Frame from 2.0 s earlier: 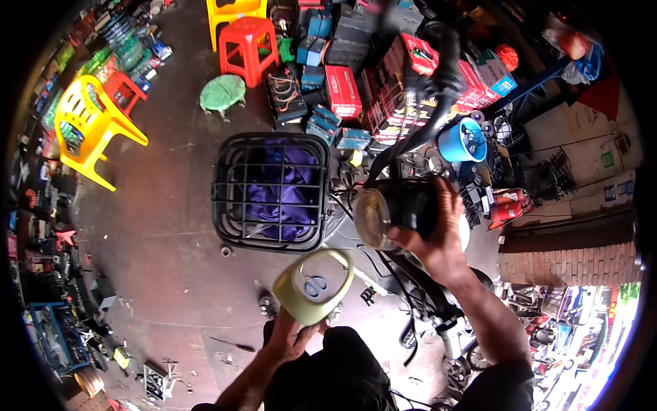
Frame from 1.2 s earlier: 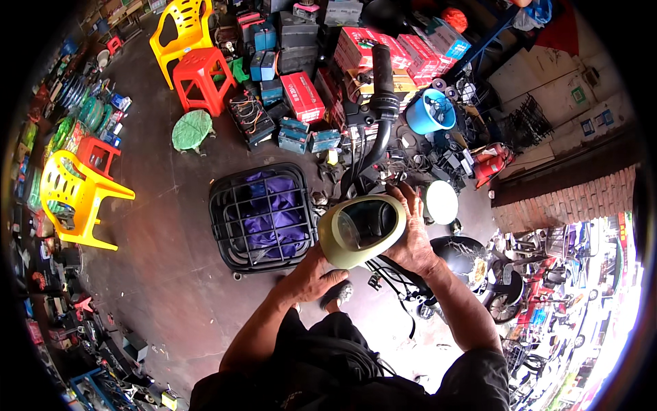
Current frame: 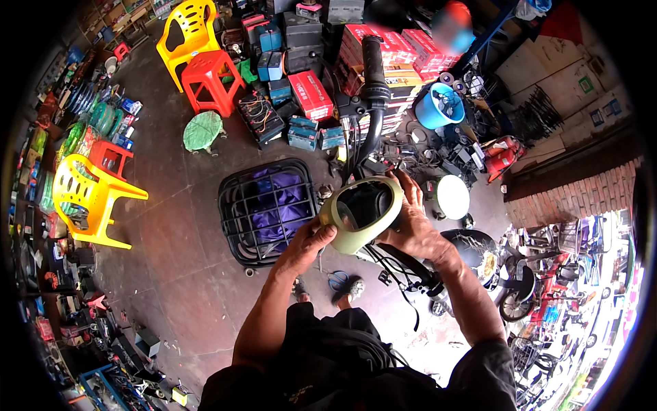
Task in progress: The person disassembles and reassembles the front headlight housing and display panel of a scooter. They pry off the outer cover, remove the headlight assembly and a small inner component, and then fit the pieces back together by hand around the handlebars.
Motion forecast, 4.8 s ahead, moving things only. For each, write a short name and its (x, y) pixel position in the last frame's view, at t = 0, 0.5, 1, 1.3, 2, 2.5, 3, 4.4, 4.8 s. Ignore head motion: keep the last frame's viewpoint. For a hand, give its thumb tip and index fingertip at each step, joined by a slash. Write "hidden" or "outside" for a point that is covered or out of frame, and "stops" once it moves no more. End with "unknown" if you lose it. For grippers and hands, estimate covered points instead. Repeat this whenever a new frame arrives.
pale green headlight cover: (360, 215) (365, 210) (367, 210) (367, 211) (368, 211) (372, 213) (372, 218) (378, 233) (372, 225)
black headlight and display unit: (366, 206) (372, 202) (375, 204) (375, 205) (378, 209) (384, 213) (386, 218) (390, 225) (392, 224)
left hand: (336, 227)/(342, 218) (348, 225)/(335, 220) (346, 221)/(322, 186) (335, 217)/(329, 183) (347, 214)/(331, 185) (358, 216)/(342, 189) (377, 264)/(330, 197) (381, 277)/(340, 205) (379, 270)/(340, 199)
right hand: (374, 238)/(387, 174) (391, 201)/(401, 177) (396, 207)/(407, 183) (395, 209)/(406, 185) (400, 209)/(406, 184) (404, 207)/(406, 189) (408, 207)/(412, 193) (423, 211)/(424, 200) (414, 209)/(419, 194)

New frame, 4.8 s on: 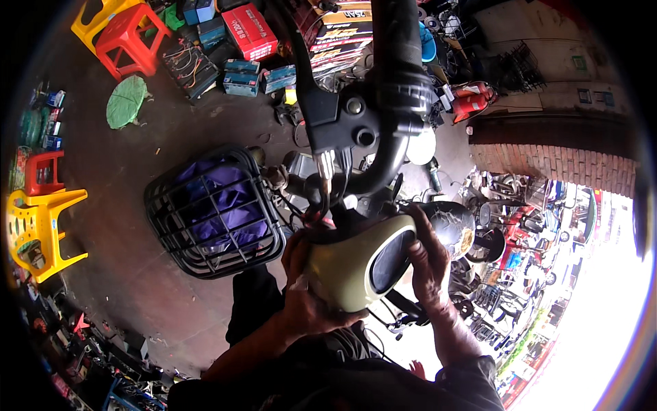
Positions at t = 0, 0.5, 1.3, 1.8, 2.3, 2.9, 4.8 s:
pale green headlight cover: (355, 264) (358, 251) (333, 233) (342, 237) (325, 209) (355, 163) (359, 172)
black headlight and display unit: (382, 262) (378, 250) (347, 215) (354, 221) (348, 196) (380, 171) (354, 165)
left hand: (365, 313)/(311, 241) (351, 262)/(313, 216) (375, 210)/(339, 193) (351, 226)/(322, 202) (346, 220)/(354, 193) (359, 136)/(386, 133) (238, 59)/(257, 81)
right hand: (411, 240)/(414, 207) (412, 216)/(390, 203) (394, 186)/(377, 171) (396, 187)/(379, 172) (359, 169)/(380, 144) (428, 161)/(395, 156) (345, 207)/(410, 140)

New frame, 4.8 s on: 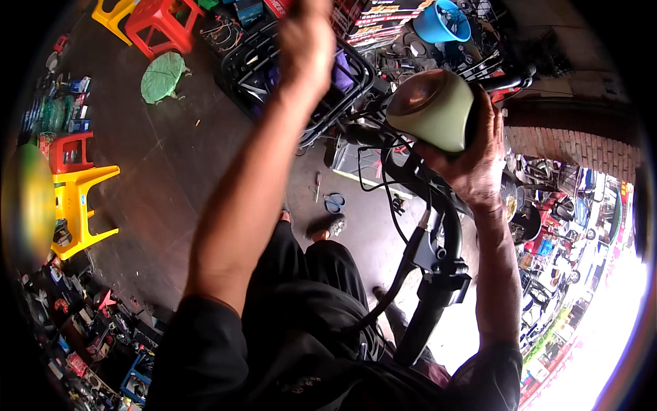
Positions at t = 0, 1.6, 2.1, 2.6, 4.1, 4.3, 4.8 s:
pale green headlight cover: (436, 111) (422, 108) (426, 114) (413, 111) (392, 121) (426, 121) (421, 108)
black headlight and display unit: (431, 105) (428, 111) (428, 114) (413, 111) (393, 129) (404, 130) (400, 114)
left hand: (321, 6)/(333, 30) (456, 48)/(428, 48) (435, 53)/(418, 65) (409, 42)/(398, 59) (399, 58)/(384, 69) (400, 61)/(389, 66) (381, 41)/(388, 58)
right hand: (422, 144)/(478, 85) (472, 131)/(426, 123) (474, 145)/(429, 128) (457, 137)/(420, 133) (459, 181)/(473, 140) (452, 178)/(474, 134) (460, 155)/(476, 117)

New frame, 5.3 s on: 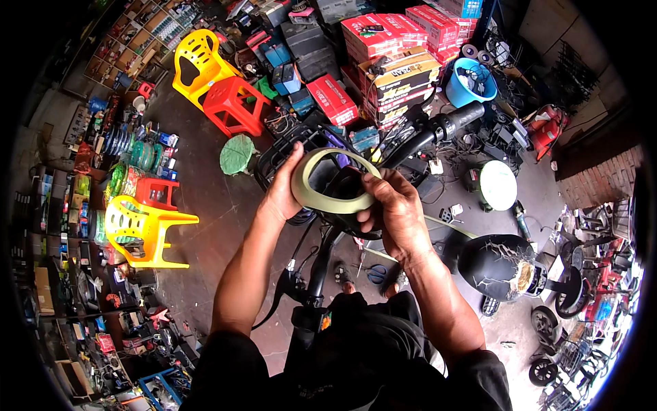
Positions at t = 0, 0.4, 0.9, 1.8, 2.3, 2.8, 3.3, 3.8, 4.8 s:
pale green headlight cover: (335, 182) (333, 171) (339, 152) (371, 182) (349, 178) (339, 184) (340, 187) (334, 194) (310, 178)
black headlight and display unit: (341, 195) (346, 203) (346, 196) (337, 183) (340, 180) (331, 185) (333, 196) (328, 206) (332, 206)
left hand: (296, 142)/(333, 152) (288, 147)/(326, 148) (309, 194)/(321, 149) (328, 216)/(331, 157) (353, 221)/(325, 159) (348, 231)/(317, 159) (311, 186)/(333, 176) (307, 180)/(325, 179) (296, 162)/(315, 131)
right hand: (370, 176)/(365, 180) (381, 162)/(371, 170) (404, 150)/(390, 155) (422, 196)/(423, 180) (345, 187)/(365, 173) (331, 206)/(353, 178) (330, 223)/(354, 183) (316, 201)/(353, 172) (306, 146)/(305, 158)

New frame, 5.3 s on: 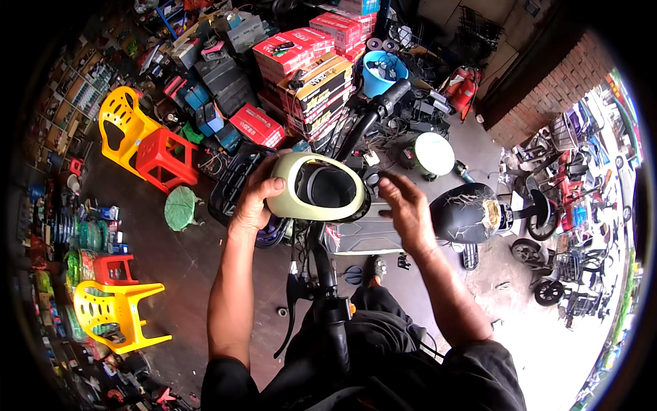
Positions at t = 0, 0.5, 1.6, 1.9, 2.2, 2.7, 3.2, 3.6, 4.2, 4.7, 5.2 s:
pale green headlight cover: (314, 187) (317, 190) (324, 193) (323, 194) (325, 194) (321, 196) (320, 201) (319, 198) (330, 191) (337, 186) (338, 188)
black headlight and display unit: (327, 190) (326, 190) (330, 192) (329, 193) (329, 195) (323, 201) (324, 209) (327, 201) (341, 185) (348, 184) (349, 186)
left hand: (278, 181)/(288, 153) (285, 185)/(290, 158) (302, 185)/(292, 158) (307, 192)/(290, 160) (307, 187)/(293, 164) (305, 177)/(292, 165) (297, 184)/(290, 176) (302, 176)/(306, 175) (314, 152)/(324, 157) (297, 153)/(319, 158) (308, 145)/(327, 152)
right hand: (382, 180)/(381, 175) (363, 194)/(360, 189) (366, 200)/(355, 198) (351, 196)/(338, 203) (357, 198)/(339, 200) (348, 207)/(338, 214) (348, 222)/(348, 221) (354, 209)/(341, 209) (324, 155)/(328, 143) (321, 142)/(336, 147) (325, 140)/(343, 148)

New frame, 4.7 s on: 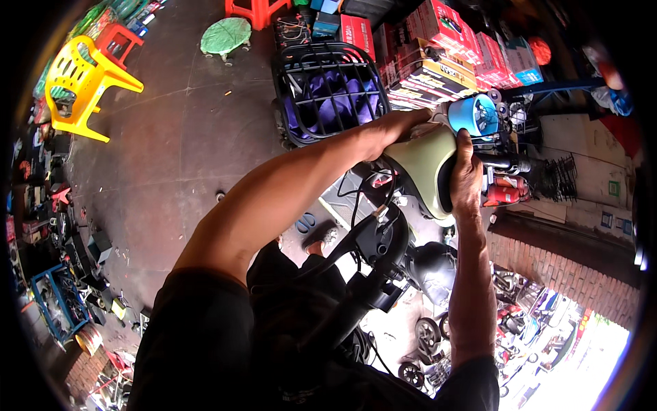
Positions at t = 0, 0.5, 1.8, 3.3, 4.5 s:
pale green headlight cover: (425, 167) (425, 171) (436, 167) (431, 185) (424, 165)
black headlight and display unit: (435, 177) (435, 179) (428, 149) (421, 183) (413, 161)
left hand: (433, 112)/(436, 133) (453, 120)/(449, 138) (407, 166)/(411, 156) (402, 159)/(406, 172) (390, 168)/(396, 175)
right hand: (465, 132)/(448, 140) (466, 133)/(449, 146) (455, 122)/(440, 135) (467, 159)/(451, 180) (453, 140)/(440, 167)

